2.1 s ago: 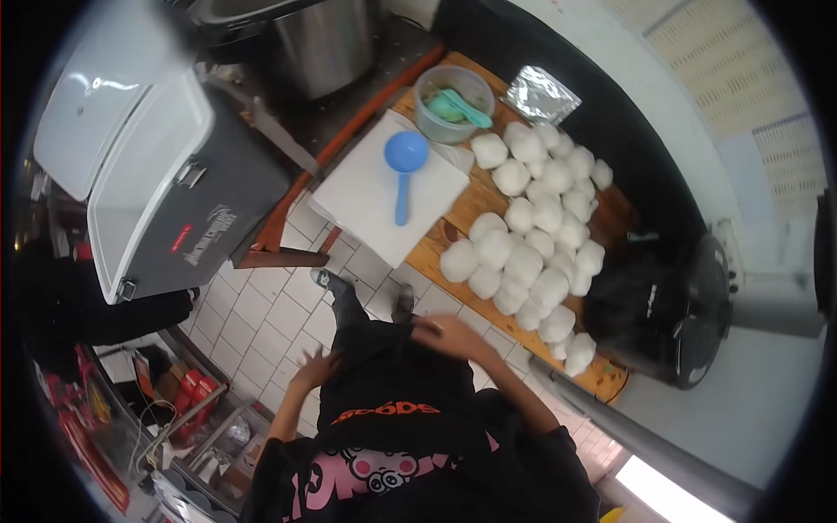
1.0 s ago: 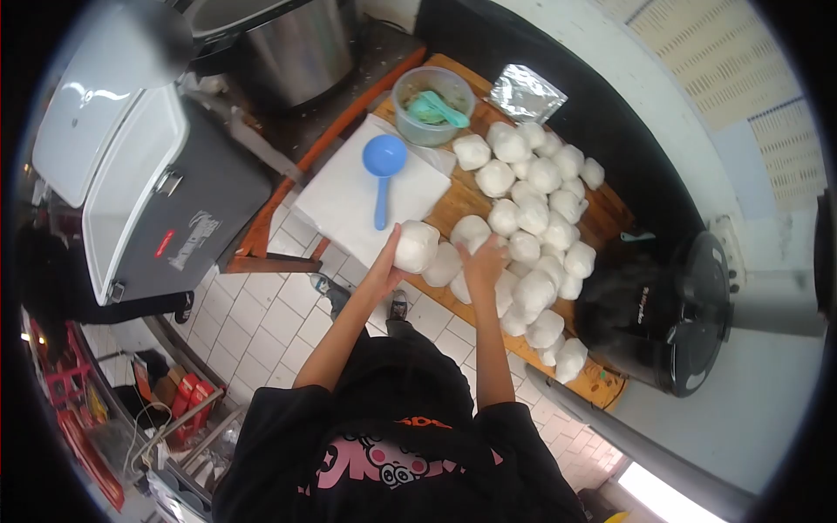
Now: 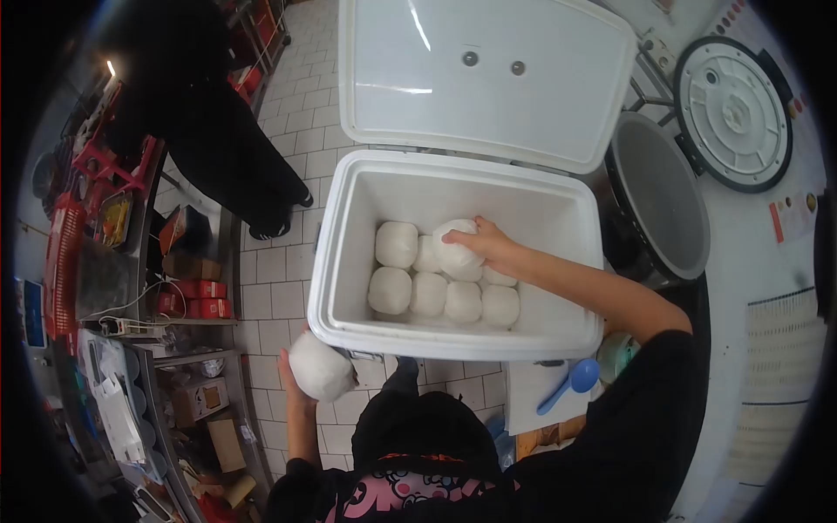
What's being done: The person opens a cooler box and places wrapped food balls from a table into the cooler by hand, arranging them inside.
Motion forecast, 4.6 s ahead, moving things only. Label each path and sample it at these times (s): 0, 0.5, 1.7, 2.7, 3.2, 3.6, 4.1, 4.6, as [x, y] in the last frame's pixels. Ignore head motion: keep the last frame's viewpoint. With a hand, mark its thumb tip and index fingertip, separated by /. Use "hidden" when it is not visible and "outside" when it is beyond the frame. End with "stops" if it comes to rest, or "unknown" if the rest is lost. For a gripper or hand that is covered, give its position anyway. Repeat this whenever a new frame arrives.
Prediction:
white wrapped food ball: [320, 366] [330, 373] [351, 220] [445, 252] [427, 296] stops
white wrapped food ball: [459, 248] [428, 250] [435, 250] stops
left hand: [273, 345]/[306, 324] [278, 355]/[311, 326] [289, 201]/[343, 194] [373, 265]/[368, 235] [335, 260]/[315, 231] [336, 260]/[315, 232] [295, 377]/[289, 349] [550, 454]/[553, 447]
right hand: [445, 238]/[456, 230] [439, 245]/[451, 248] [468, 231]/[467, 225] [452, 234]/[433, 236] [427, 283]/[431, 290] [425, 273]/[429, 291] [603, 311]/[594, 279] [569, 460]/[579, 445]

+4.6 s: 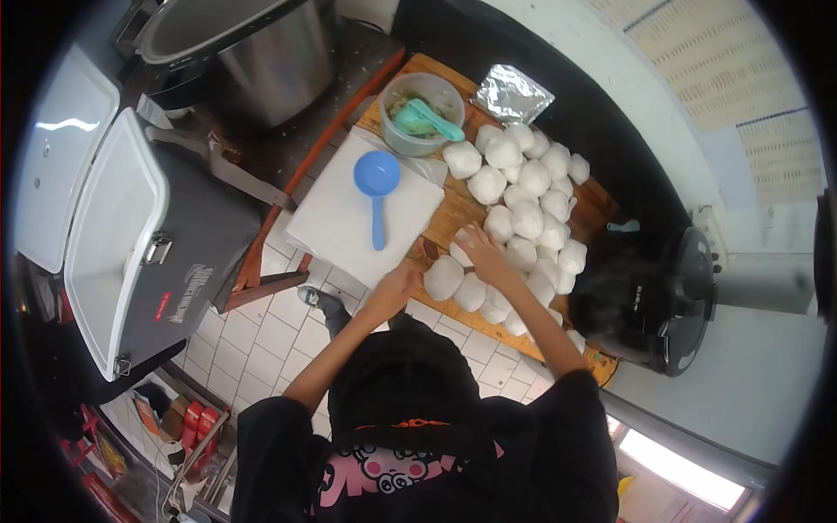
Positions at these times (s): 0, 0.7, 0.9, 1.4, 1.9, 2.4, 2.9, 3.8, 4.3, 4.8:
white wrapped food ball: [443, 277] [386, 302] [310, 333] [162, 403] [134, 397] [42, 297] [186, 238] [181, 250] stops
white wrapped food ball: [464, 250] [463, 245] [435, 235] [87, 225] [163, 224] stops
white wrapped food ball: hidden hidden hidden hidden hidden hidden hidden hidden [521, 251] [503, 255]
left hand: [417, 279]/[418, 268] [397, 293]/[375, 278] [288, 323]/[294, 314] [125, 404]/[136, 376] [105, 392]/[128, 365] unknown
right hand: [475, 258]/[462, 236] [473, 264]/[453, 228] [434, 250]/[429, 210] [80, 219]/[109, 206] [150, 219]/[181, 193] [37, 301]/[48, 270] [170, 247]/[207, 225] [60, 216]/[74, 221] [510, 261]/[531, 248] [495, 265]/[522, 244]

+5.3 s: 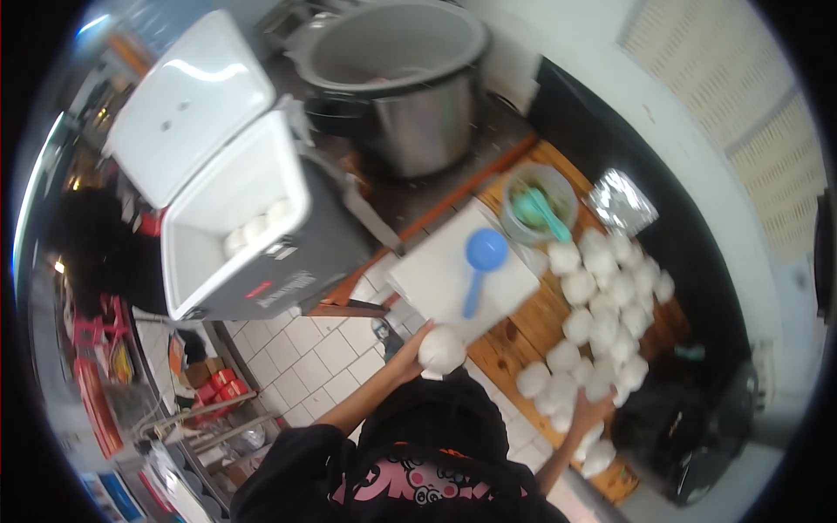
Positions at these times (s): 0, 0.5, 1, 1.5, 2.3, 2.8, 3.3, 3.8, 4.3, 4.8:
white wrapped food ball: [442, 350] [228, 369] [217, 356] [179, 350] [338, 236] hidden hidden hidden hidden [317, 230]
white wrapped food ball: [588, 437] [271, 194] [296, 196] [307, 198] stops
white wrapped food ball: hidden hidden hidden hidden hidden [600, 324] [610, 320] [547, 329] [409, 328] [183, 359]
white wrapped food ball: [578, 326] [578, 326] [578, 326] [578, 326] [578, 326] [578, 326] [578, 326] [578, 326] [581, 320] [261, 201]
left hand: [429, 320]/[450, 328] [203, 356]/[214, 335] [186, 335]/[207, 320] [155, 338]/[175, 317] [323, 214]/[327, 218] [304, 226]/[310, 205] [412, 277]/[419, 271] [533, 306]/[546, 322] [382, 291]/[422, 301] [162, 357]/[178, 324]
right hand: [583, 390]/[612, 385] [257, 222]/[256, 164] [285, 213]/[294, 172] [316, 231]/[313, 221] [361, 301]/[375, 292] [587, 363]/[596, 362] [591, 321]/[620, 320] [531, 332]/[564, 315] [568, 319]/[596, 314] [254, 218]/[265, 176]

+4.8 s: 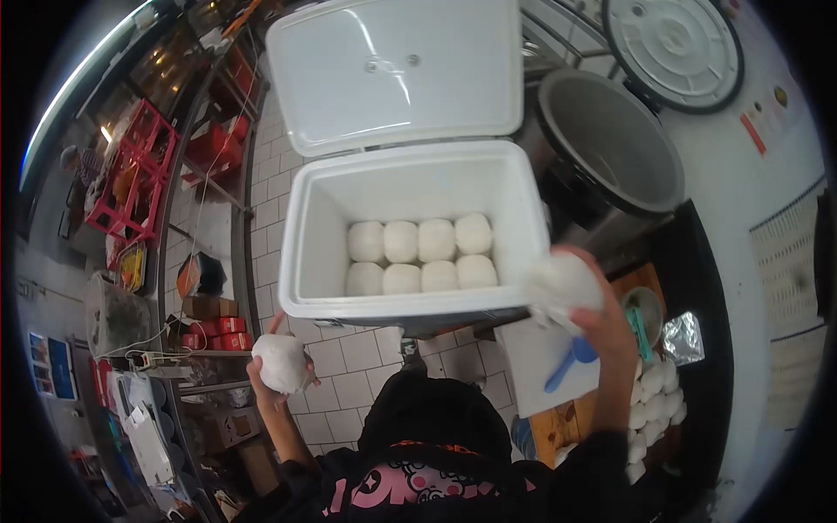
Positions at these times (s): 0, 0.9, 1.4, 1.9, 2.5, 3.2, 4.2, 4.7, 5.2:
white wrapped food ball: [281, 363] [257, 227] [360, 285] stops
white wrapped food ball: [562, 288] [361, 231] stops
white wrapped food ball: hidden hidden hidden hidden [634, 387] [603, 389] [606, 390] [593, 396] [527, 387]
white wrapped food ball: hidden hidden hidden hidden [688, 380] [688, 380] [688, 380] [688, 380] [655, 376]
left hand: [254, 355]/[279, 312] [230, 213]/[259, 201] [276, 252]/[278, 233] [290, 322]/[292, 298] [587, 398]/[593, 397] [608, 363]/[613, 378] [613, 367]/[616, 377] [610, 379]/[609, 389] [523, 352]/[539, 365]
right hand: [567, 312]/[557, 253] [252, 233]/[265, 219] [342, 269]/[373, 281] [590, 222]/[579, 253] [623, 385]/[647, 389] [612, 410]/[629, 390] [620, 407]/[620, 401] [600, 406]/[609, 398] [634, 382]/[648, 371]

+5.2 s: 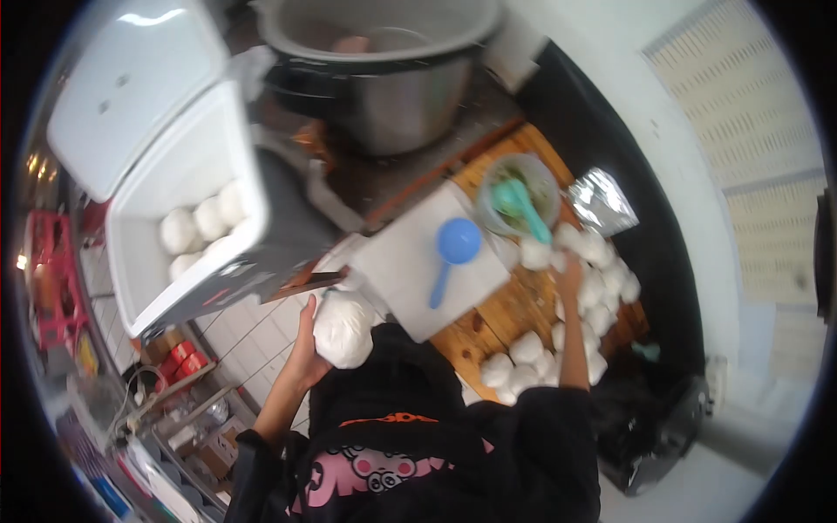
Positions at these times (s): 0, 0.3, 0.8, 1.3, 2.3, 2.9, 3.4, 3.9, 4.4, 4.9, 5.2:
white wrapped food ball: [344, 328] [148, 296] [207, 258] [206, 262] [216, 262] stops
white wrapped food ball: [562, 259] [565, 281] [487, 303] [480, 273] [477, 287] [89, 216] [78, 230] [89, 226] [97, 207] [162, 212] [195, 214]
left hand: [310, 294]/[352, 298] [101, 249]/[149, 247] [216, 232]/[223, 240] [221, 261]/[223, 262] [211, 248]/[220, 237] [116, 178]/[162, 175] [93, 198]/[127, 187] [102, 203]/[130, 190] [92, 205]/[115, 180] [92, 231]/[113, 211] [92, 259]/[98, 250]
right hand: [549, 266]/[563, 250] [569, 277]/[584, 267] [521, 299]/[534, 286] [520, 271]/[534, 253] [512, 282]/[525, 260] [134, 227]/[151, 153] [132, 239]/[110, 205] [127, 218]/[117, 210] [124, 187]/[132, 177] [165, 191]/[183, 201] [192, 205]/[217, 201]

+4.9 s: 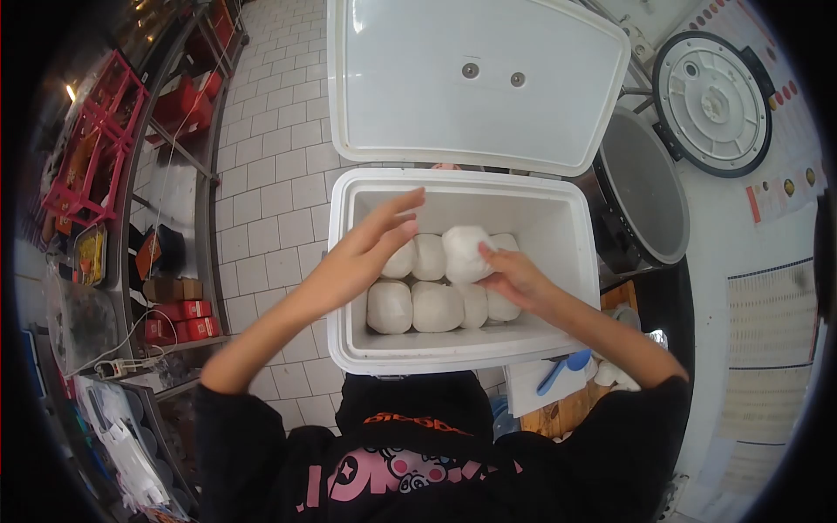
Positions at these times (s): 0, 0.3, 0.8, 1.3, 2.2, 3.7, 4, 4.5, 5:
white wrapped food ball: [467, 254] [432, 250] stops
white wrapped food ball: hidden hidden hidden hidden [672, 365] [620, 377] [520, 253] [498, 250] [481, 256]
white wrapped food ball: hidden hidden hidden hidden hidden hidden [630, 402] [653, 326] [505, 247]
left hand: [417, 229]/[420, 211] [336, 242]/[352, 237] [375, 259]/[378, 253] [405, 281]/[404, 266] [478, 269]/[500, 257] [595, 374]/[557, 338] [531, 235]/[486, 219] [494, 272]/[502, 248] [456, 268]/[489, 258]
right hand: [487, 238]/[467, 246] [439, 242]/[447, 246] [443, 276]/[451, 271] [435, 295]/[452, 281] [580, 321]/[581, 330] [609, 366]/[624, 372] [637, 395]/[639, 400] [663, 336]/[658, 288] [495, 256]/[508, 228]

